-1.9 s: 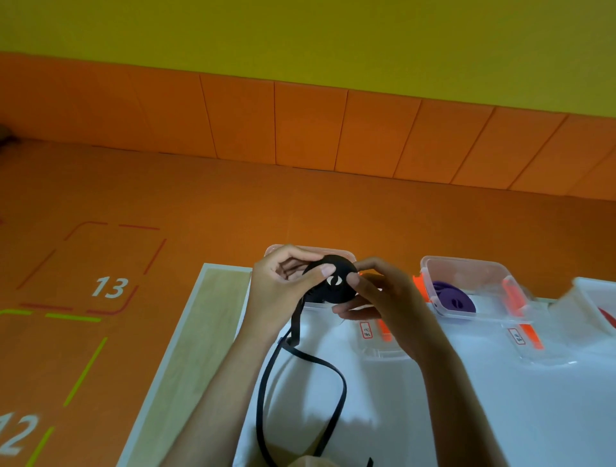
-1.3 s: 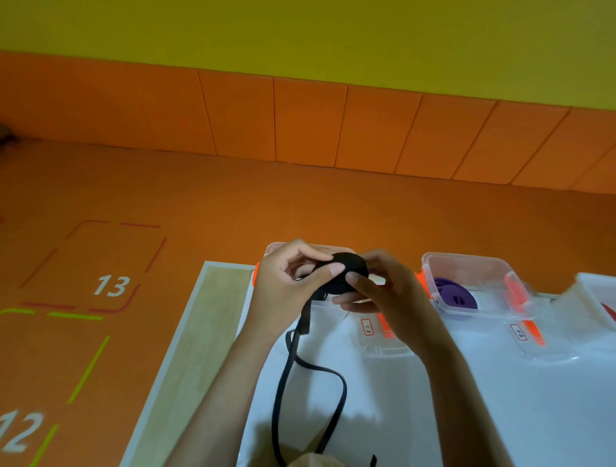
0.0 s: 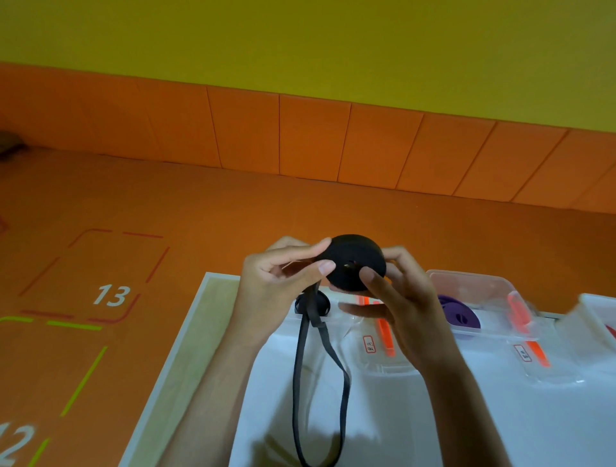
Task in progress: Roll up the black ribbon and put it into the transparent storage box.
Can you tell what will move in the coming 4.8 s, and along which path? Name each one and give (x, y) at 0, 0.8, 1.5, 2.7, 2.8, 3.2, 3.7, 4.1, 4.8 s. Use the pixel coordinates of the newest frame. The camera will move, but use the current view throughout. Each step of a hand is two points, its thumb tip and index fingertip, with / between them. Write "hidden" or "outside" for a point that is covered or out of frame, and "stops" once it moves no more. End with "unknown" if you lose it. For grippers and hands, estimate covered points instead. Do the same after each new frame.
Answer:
black ribbon roll: (352, 263) (343, 282) (341, 275) (343, 286) (345, 286) (343, 290) (352, 280) (349, 287) (348, 283)
left hand: (330, 264)/(328, 238) (322, 279)/(329, 255) (320, 274)/(311, 264) (326, 281)/(314, 264) (324, 280)/(316, 261) (326, 282)/(319, 267) (332, 284)/(329, 256) (329, 284)/(324, 269) (327, 281)/(321, 260)
right hand: (364, 270)/(361, 263) (357, 286)/(354, 278) (352, 283)/(350, 265) (355, 284)/(351, 267) (360, 286)/(356, 273) (355, 304)/(356, 283) (366, 292)/(365, 275) (355, 302)/(360, 281) (363, 285)/(362, 280)

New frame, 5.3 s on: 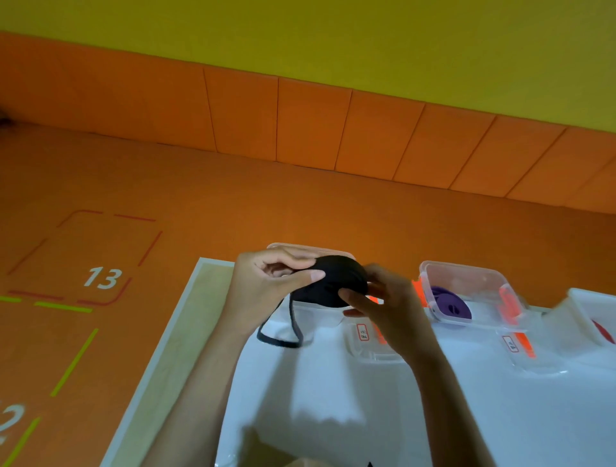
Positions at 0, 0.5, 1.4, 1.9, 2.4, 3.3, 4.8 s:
black ribbon roll: (333, 281) (339, 278) (339, 276) (338, 286) (336, 290) (326, 293) (432, 311)
left hand: (321, 273)/(313, 261) (317, 272)/(313, 254) (327, 269)/(335, 241) (317, 276)/(324, 258) (315, 285)/(324, 267) (317, 282)/(308, 266) (405, 310)/(423, 296)
right hand: (341, 292)/(344, 276) (346, 288)/(352, 278) (356, 284)/(358, 272) (348, 298)/(355, 279) (338, 303)/(351, 288) (338, 300)/(345, 286) (433, 320)/(438, 309)

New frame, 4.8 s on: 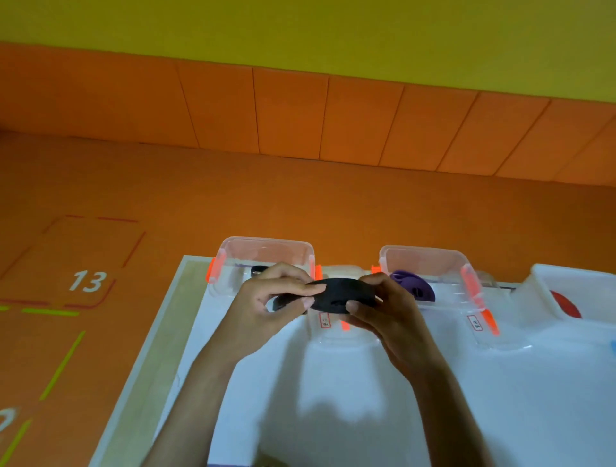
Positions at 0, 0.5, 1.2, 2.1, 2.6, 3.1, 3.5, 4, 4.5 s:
black ribbon roll: (341, 296) (398, 365) outside (240, 370) (224, 333) (218, 335) (246, 290) (267, 269) (269, 281)
left hand: (310, 297)/(323, 282) (374, 348)/(378, 335) (356, 453)/(357, 429) (224, 349)/(219, 332) (202, 320)/(198, 306) (203, 302)/(206, 295) (228, 276)/(226, 270) (256, 262)/(251, 258) (257, 270)/(254, 269)
right hand: (345, 304)/(355, 294) (400, 354)/(400, 340) (393, 449)/(395, 425) (261, 356)/(271, 319) (247, 331)/(262, 308) (242, 325)/(251, 307) (262, 287)/(270, 276) (278, 272)/(283, 266) (281, 282)/(287, 280)

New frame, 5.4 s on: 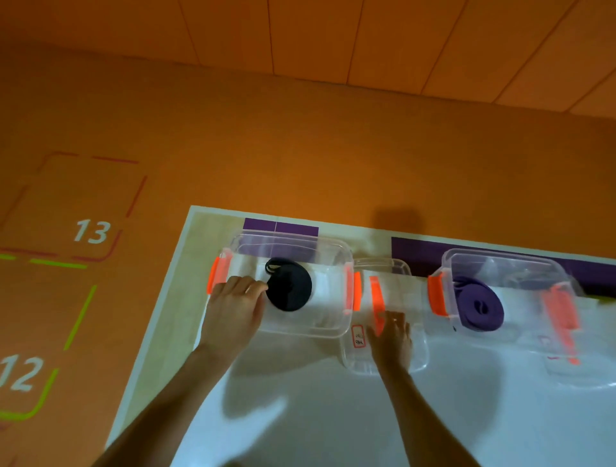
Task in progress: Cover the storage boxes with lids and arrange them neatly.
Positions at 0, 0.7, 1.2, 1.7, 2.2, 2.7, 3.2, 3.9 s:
clear lid with orange handle: (380, 311) (386, 382) (385, 397) (296, 287) (286, 278) stops
left hand: (253, 296)/(258, 293) (250, 314)/(244, 301) (240, 319)/(233, 288) (245, 283)/(232, 254) (224, 281)/(218, 259) (229, 267)/(217, 263) (228, 270)/(224, 265) (265, 389)/(268, 367)
right hand: (371, 324)/(381, 314) (373, 395)/(389, 394) (381, 420)/(395, 420) (317, 303)/(317, 292) (312, 283)/(315, 266) (341, 280)/(348, 271) (345, 277)/(357, 268) (378, 410)/(385, 397)

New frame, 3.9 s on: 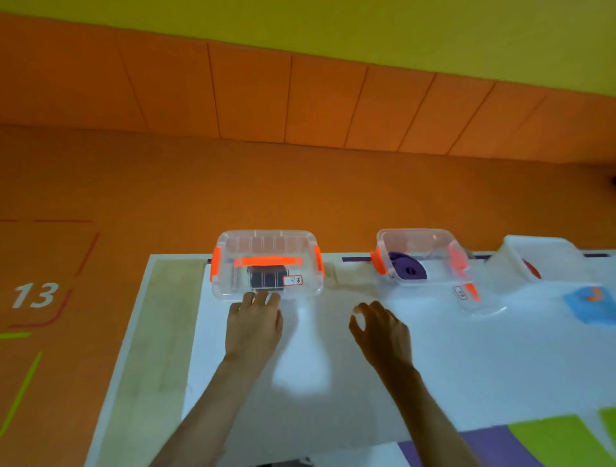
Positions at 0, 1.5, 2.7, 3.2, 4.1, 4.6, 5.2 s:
clear lid with orange handle: (474, 291) (474, 291) (500, 321) (518, 303) (426, 252) stops
left hand: (272, 321)/(272, 307) (428, 273)/(406, 255) (414, 269)/(395, 246) (418, 268)/(395, 246) (388, 247)/(375, 240) (391, 243)/(385, 245) (390, 250)/(379, 244)
right hand: (352, 314)/(355, 310) (489, 302)/(484, 295) (494, 328)/(508, 326) (521, 315)/(528, 309) (444, 251)/(439, 241) (458, 238)/(452, 234) (459, 247)/(459, 255)

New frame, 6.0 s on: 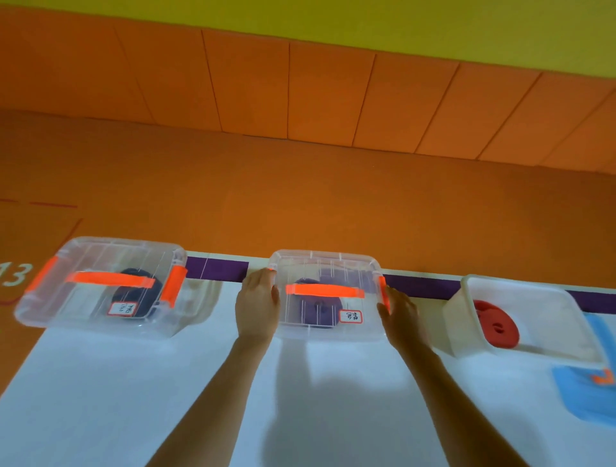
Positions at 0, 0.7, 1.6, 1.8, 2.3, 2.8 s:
blue lid with orange handle: (592, 380) (592, 380) (596, 363) outside (589, 314) (541, 322)
left hand: (271, 288)/(272, 275) (443, 345)/(445, 323) (495, 367)/(486, 329) (495, 369)/(489, 331) (499, 334)/(477, 313) (493, 310)/(476, 287)
right hand: (380, 299)/(383, 283) (545, 368)/(543, 358) (611, 376)/(602, 380) outside (615, 314)/(606, 315) (575, 330)/(567, 310)

